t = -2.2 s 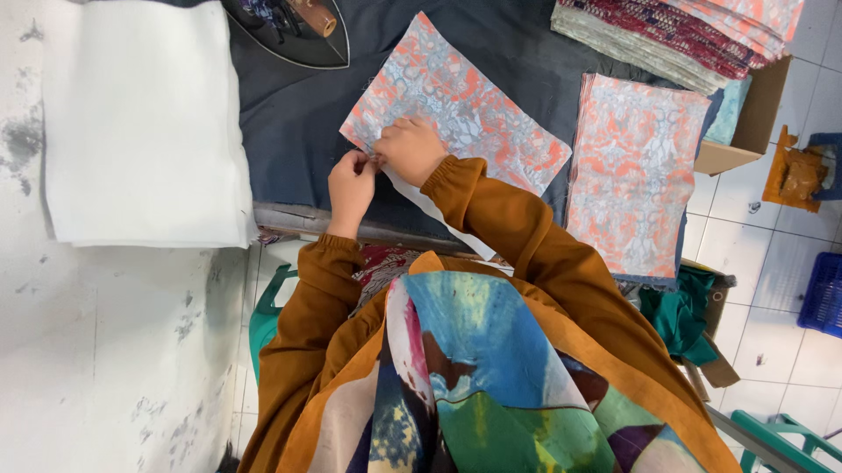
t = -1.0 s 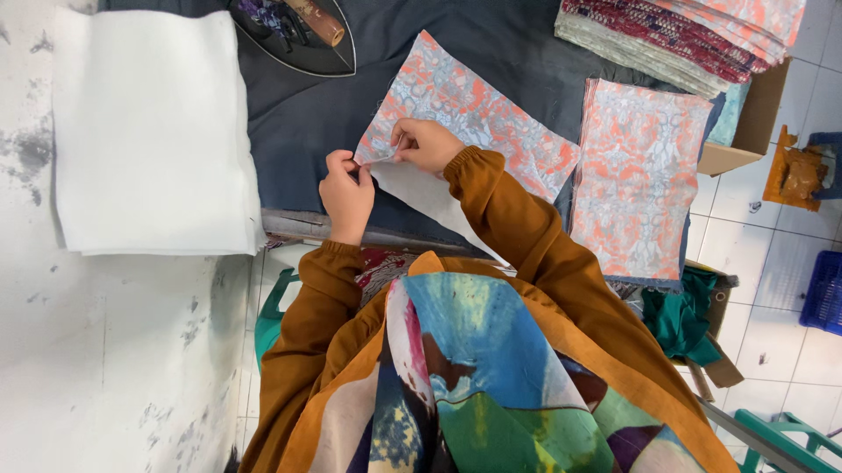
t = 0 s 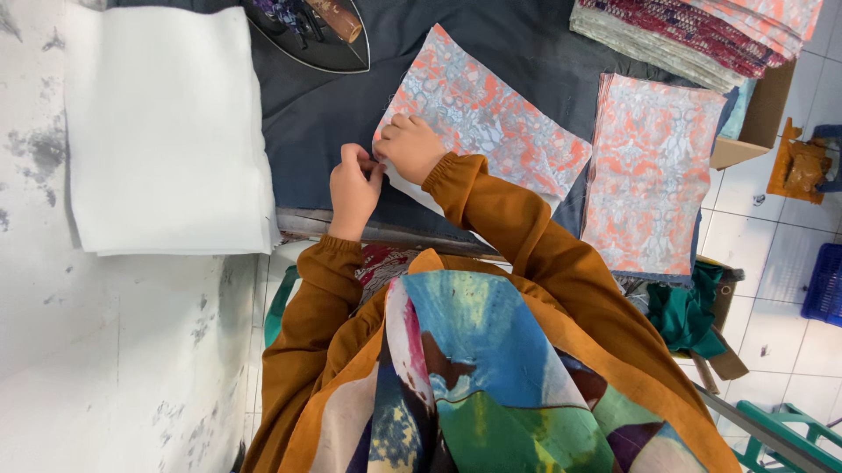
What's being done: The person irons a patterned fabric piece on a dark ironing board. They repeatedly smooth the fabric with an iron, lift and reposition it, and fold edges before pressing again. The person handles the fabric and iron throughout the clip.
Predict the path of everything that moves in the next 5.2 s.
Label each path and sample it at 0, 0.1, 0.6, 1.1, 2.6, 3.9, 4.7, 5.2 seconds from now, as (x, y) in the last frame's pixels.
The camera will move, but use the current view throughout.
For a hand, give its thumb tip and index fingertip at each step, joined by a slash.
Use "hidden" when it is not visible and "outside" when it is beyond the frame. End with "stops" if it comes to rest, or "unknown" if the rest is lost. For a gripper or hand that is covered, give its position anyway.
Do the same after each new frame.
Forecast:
coral and grey patterned fabric piece: (482, 125) (480, 126) (487, 125) (485, 128) (491, 153) (493, 149) (502, 130) (515, 134)
black iron with wooden handle: (313, 26) (313, 26) (313, 26) (313, 26) (332, 37) (355, 39) outside outside
thin white interfacing sheet: (418, 194) (417, 196) (424, 184) (466, 212) hidden hidden (512, 209) (483, 192)
left hand: (382, 164)/(364, 156) (380, 165)/(363, 158) (375, 165)/(365, 157) (367, 159)/(365, 166) (386, 45)/(376, 1) (384, 88)/(394, 40) (482, 169)/(485, 163) (496, 109)/(505, 106)
right hand: (389, 157)/(385, 158) (391, 153)/(385, 150) (399, 132)/(396, 131) (466, 196)/(469, 182) (491, 249)/(491, 240) (495, 234)/(499, 228) (450, 208)/(461, 188) (438, 208)/(458, 182)

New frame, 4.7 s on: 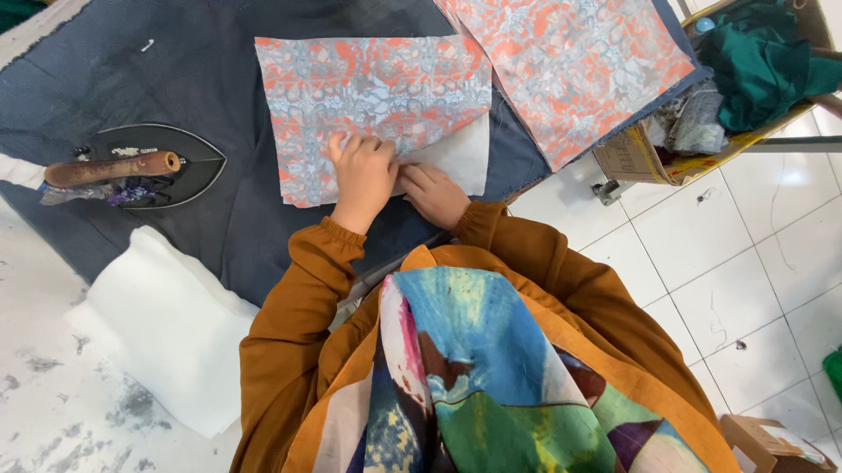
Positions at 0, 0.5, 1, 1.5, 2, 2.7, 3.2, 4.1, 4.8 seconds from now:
coral and grey patterned fabric piece: (375, 112) (380, 111) (375, 96) (363, 105) (357, 108) (353, 105) (361, 135) (305, 153) (328, 150)
thin white interfacing sheet: (460, 154) (423, 163) (444, 150) (438, 156) (446, 147) (456, 119) (456, 83) hidden hidden
left hand: (392, 159)/(389, 154) (343, 112)/(345, 104) (363, 128)/(360, 120) (336, 113)/(342, 105) (339, 122)/(340, 115) (348, 134)/(354, 125) (291, 162)/(272, 137) (291, 269)/(291, 271) (138, 172)/(135, 162)
right hand: (408, 203)/(399, 181) (398, 212)/(394, 176) (398, 171)/(384, 149) (395, 176)/(381, 157) (386, 168)/(367, 144) (395, 177)/(370, 142) (405, 185)/(390, 171) (370, 90)/(366, 67) (444, 207)/(450, 202)

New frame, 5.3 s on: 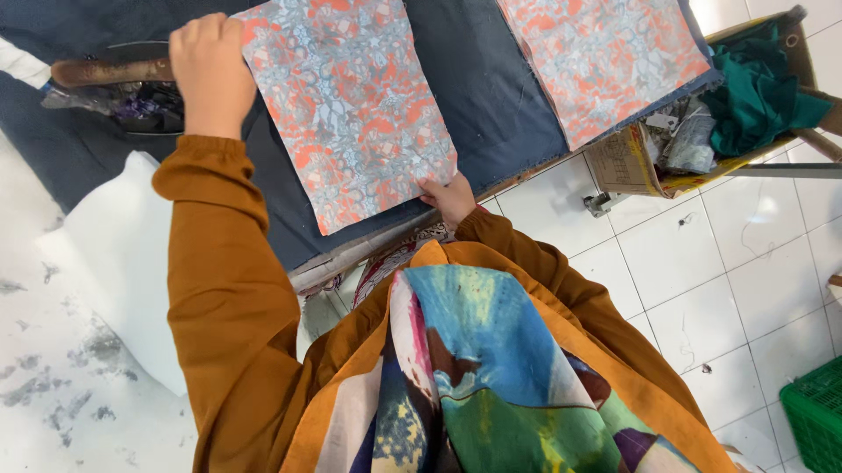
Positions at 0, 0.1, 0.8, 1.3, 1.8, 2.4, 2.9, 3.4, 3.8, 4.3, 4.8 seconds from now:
coral and grey patterned fabric piece: (346, 102) (365, 123) (411, 88) (339, 77) (335, 74) (324, 69) (323, 70) (329, 70) (329, 72) (319, 71) (338, 63)
black iron with wooden handle: (147, 89) (147, 89) (147, 89) (164, 95) (152, 90) (152, 90) (152, 90) (152, 90) (152, 90) (152, 90) (175, 53)
left hand: (227, 53)/(236, 33) (251, 61)/(259, 38) (285, 62)/(276, 52) (177, 99)/(165, 78) (405, 148)/(405, 132) (422, 133)/(432, 116) (423, 133)/(431, 123) (424, 133)/(433, 102) (422, 137)/(426, 108) (256, 162)/(230, 124) (175, 46)/(130, 32)
right hand: (424, 184)/(429, 171) (445, 186)/(445, 171) (494, 136)/(502, 129) (466, 145)/(472, 135) (442, 116)/(448, 118) (437, 141)/(437, 129) (434, 145)/(441, 139) (443, 146)/(450, 143) (442, 142)/(456, 130) (440, 141)/(455, 135) (451, 152)/(446, 137)

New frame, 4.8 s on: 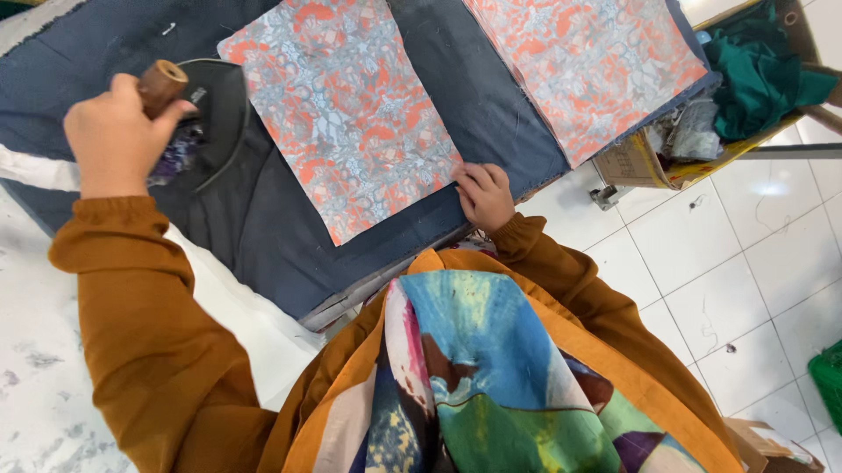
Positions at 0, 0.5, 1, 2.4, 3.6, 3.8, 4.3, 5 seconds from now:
coral and grey patterned fabric piece: (342, 116) (338, 109) (338, 109) (338, 109) (365, 158) (360, 148) stops
black iron with wooden handle: (182, 125) (345, 194) (341, 120) (201, 204) (193, 176) (304, 189) (364, 195) (336, 140)
left hand: (181, 119)/(136, 111) (373, 216)/(358, 191) (363, 118)/(345, 97) (229, 236)/(203, 204) (221, 165)/(172, 162) (343, 184)/(295, 150) (389, 225)/(382, 186) (364, 165)/(346, 117)
right hand: (461, 187)/(454, 175) (455, 197)/(448, 181) (454, 195)/(448, 183) (477, 175)/(478, 167) (472, 227)/(462, 218) stops

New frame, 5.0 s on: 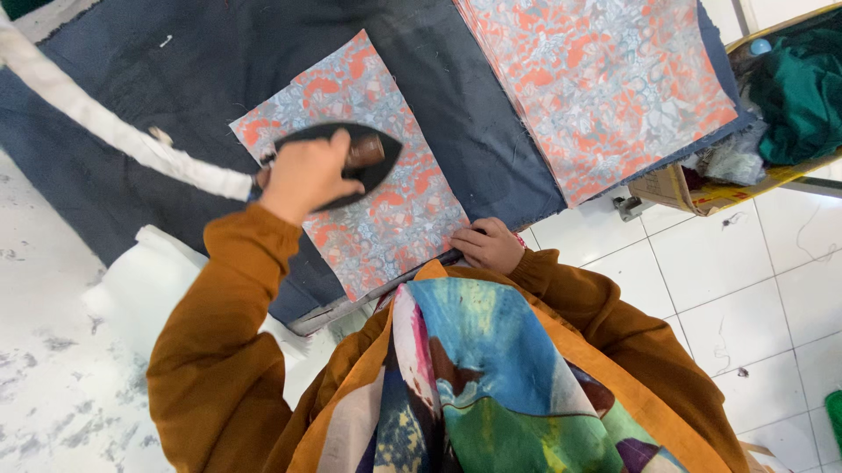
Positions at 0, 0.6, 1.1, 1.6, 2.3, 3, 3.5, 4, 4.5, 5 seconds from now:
coral and grey patterned fabric piece: (353, 164) (353, 164) (353, 164) (353, 164) (353, 164) (401, 185) (400, 193) (392, 186) (380, 189) (380, 198)
black iron with wooden handle: (331, 162) (300, 62) (371, 190) (284, 197) (160, 207) (148, 207) stops
left hand: (357, 186)/(340, 142) (321, 51)/(296, 8) (390, 199)/(382, 182) unknown
right hand: (463, 248)/(450, 239) (462, 254)/(452, 240) (461, 253)/(450, 239) (459, 250)/(448, 236) (457, 245)/(453, 235) (481, 222)/(476, 214) (371, 125)/(357, 114) (376, 131)/(354, 110) (340, 117)/(333, 112) (282, 145)/(268, 135)

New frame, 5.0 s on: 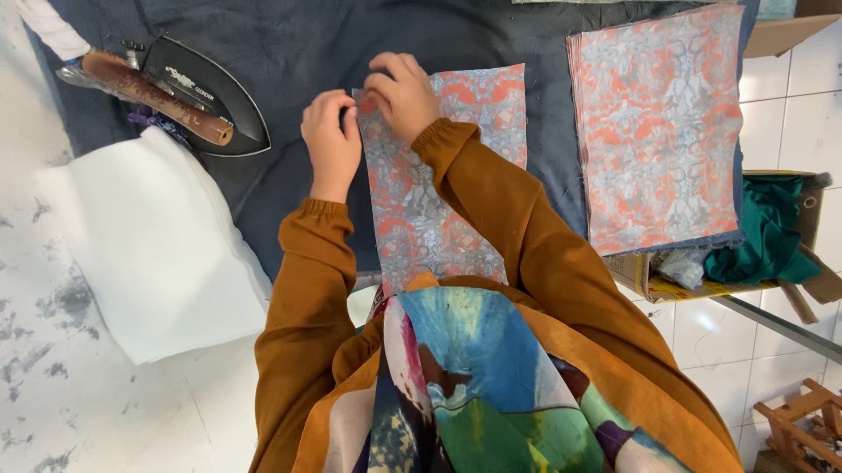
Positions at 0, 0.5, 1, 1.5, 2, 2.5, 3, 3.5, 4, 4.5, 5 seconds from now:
coral and grey patterned fabric piece: (441, 177) (458, 178) (460, 187) (463, 184) (463, 184) (440, 187) (444, 184) (445, 187) (443, 194) (446, 192) (451, 191)
black iron with wooden handle: (191, 99) (191, 99) (228, 116) (411, 199) (314, 155) (201, 152) stops
left hand: (351, 112)/(348, 103) (423, 266)/(411, 250) (220, 129)/(220, 116) (435, 234)/(435, 176) (339, 172)/(317, 133) (285, 185)/(261, 171) (339, 197)/(330, 193) (351, 215)/(346, 211) (354, 229)/(353, 228) (354, 228)/(350, 239) (348, 218)/(345, 226)
right hand: (377, 92)/(373, 77) (532, 197)/(546, 171) (488, 268)/(526, 218) (481, 280)/(537, 228) (487, 276)/(535, 222) (492, 238)/(496, 212) (354, 179)/(333, 170) (355, 193)/(358, 200) (375, 207)/(374, 210) (379, 221)/(381, 218) (393, 227)/(395, 225)

